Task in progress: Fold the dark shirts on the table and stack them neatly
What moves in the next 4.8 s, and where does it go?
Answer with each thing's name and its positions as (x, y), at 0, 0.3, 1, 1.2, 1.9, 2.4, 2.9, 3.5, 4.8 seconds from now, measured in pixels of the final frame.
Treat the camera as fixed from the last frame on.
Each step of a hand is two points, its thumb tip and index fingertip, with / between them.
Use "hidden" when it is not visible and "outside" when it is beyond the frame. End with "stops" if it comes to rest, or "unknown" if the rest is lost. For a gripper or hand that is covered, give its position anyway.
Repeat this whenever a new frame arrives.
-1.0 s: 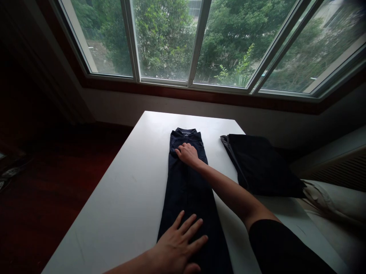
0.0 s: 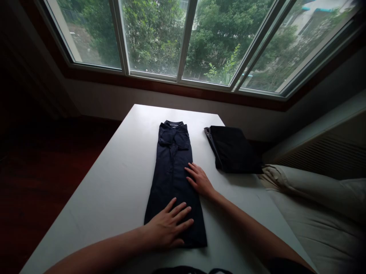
navy blue collared shirt: (174, 167) (174, 167) (174, 167) (174, 167) (174, 167) (174, 167) (174, 167) (174, 167) (176, 175)
left hand: (184, 246)/(195, 222) outside/(202, 258) (173, 223)/(184, 211) (176, 216)/(186, 206) (183, 231)/(197, 213) (184, 230)/(197, 212) (184, 231)/(197, 213) (149, 208)/(164, 201) (145, 240)/(172, 238)
right hand: (188, 177)/(185, 168) (201, 215)/(195, 200) (202, 241)/(204, 246) (203, 241)/(206, 242) (179, 159)/(177, 155) (177, 157)/(175, 151) (177, 156)/(177, 147) (206, 200)/(198, 188) (210, 251)/(189, 241)

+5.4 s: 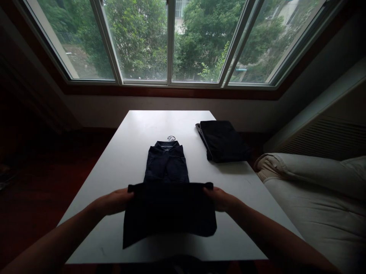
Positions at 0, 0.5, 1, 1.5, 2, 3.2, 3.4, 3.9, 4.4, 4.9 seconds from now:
navy blue collared shirt: (168, 186) (167, 175) (167, 166) stops
right hand: (196, 181)/(192, 192) (184, 143)/(178, 149) (177, 139)/(177, 141) (177, 143)/(176, 139) (174, 152)/(175, 144) (188, 203)/(179, 204) (190, 208)/(182, 209) (190, 198)/(185, 197) (158, 163)/(156, 155) unknown

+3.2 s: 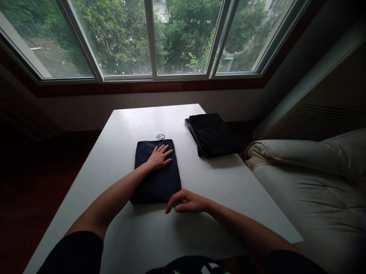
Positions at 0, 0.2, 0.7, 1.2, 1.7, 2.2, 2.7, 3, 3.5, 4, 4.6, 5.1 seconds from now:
left hand: (172, 160)/(173, 151) (172, 160)/(173, 151) (166, 157)/(168, 151) (129, 179)/(132, 173) (129, 197)/(134, 185) (129, 203)/(138, 198) (128, 205)/(134, 205) (122, 203)/(128, 201) (154, 207)/(161, 191) (151, 201)/(158, 185) (174, 208)/(184, 191) (175, 220)/(185, 198)
right hand: (175, 211)/(167, 212) (178, 217)/(171, 217) (178, 205)/(173, 203) (145, 167)/(142, 158) unknown

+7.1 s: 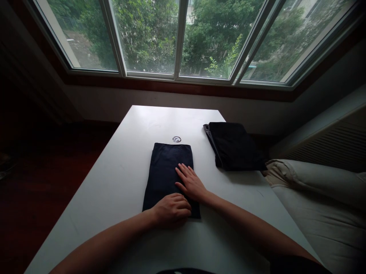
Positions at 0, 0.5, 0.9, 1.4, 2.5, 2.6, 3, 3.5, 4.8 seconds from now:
navy blue collared shirt: (172, 176) (172, 176) (172, 176) (172, 176) (173, 178) (173, 179) (175, 180) (183, 184) (248, 145)
left hand: (187, 219)/(191, 217) (189, 220)/(194, 215) (174, 175)/(177, 166) (164, 157)/(164, 152) (148, 201)/(142, 208) (149, 204)/(143, 210) (152, 206)/(147, 212) (164, 206)/(166, 204) (241, 170)/(245, 167)
right hand: (176, 182)/(175, 167) (182, 154)/(183, 148) (213, 157)/(201, 153) (205, 162)/(198, 159) (198, 204)/(202, 207) (195, 210)/(200, 212) (199, 208)/(200, 203) (210, 204)/(206, 207) (281, 163)/(277, 168)

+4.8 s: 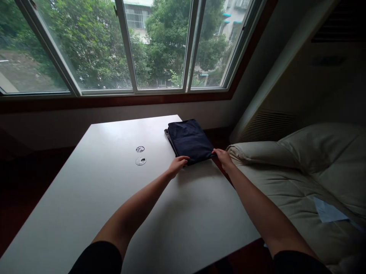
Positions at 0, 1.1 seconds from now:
left hand: (187, 161)/(191, 159) (138, 182)/(139, 171)
right hand: (214, 149)/(214, 153) (152, 180)/(150, 172)

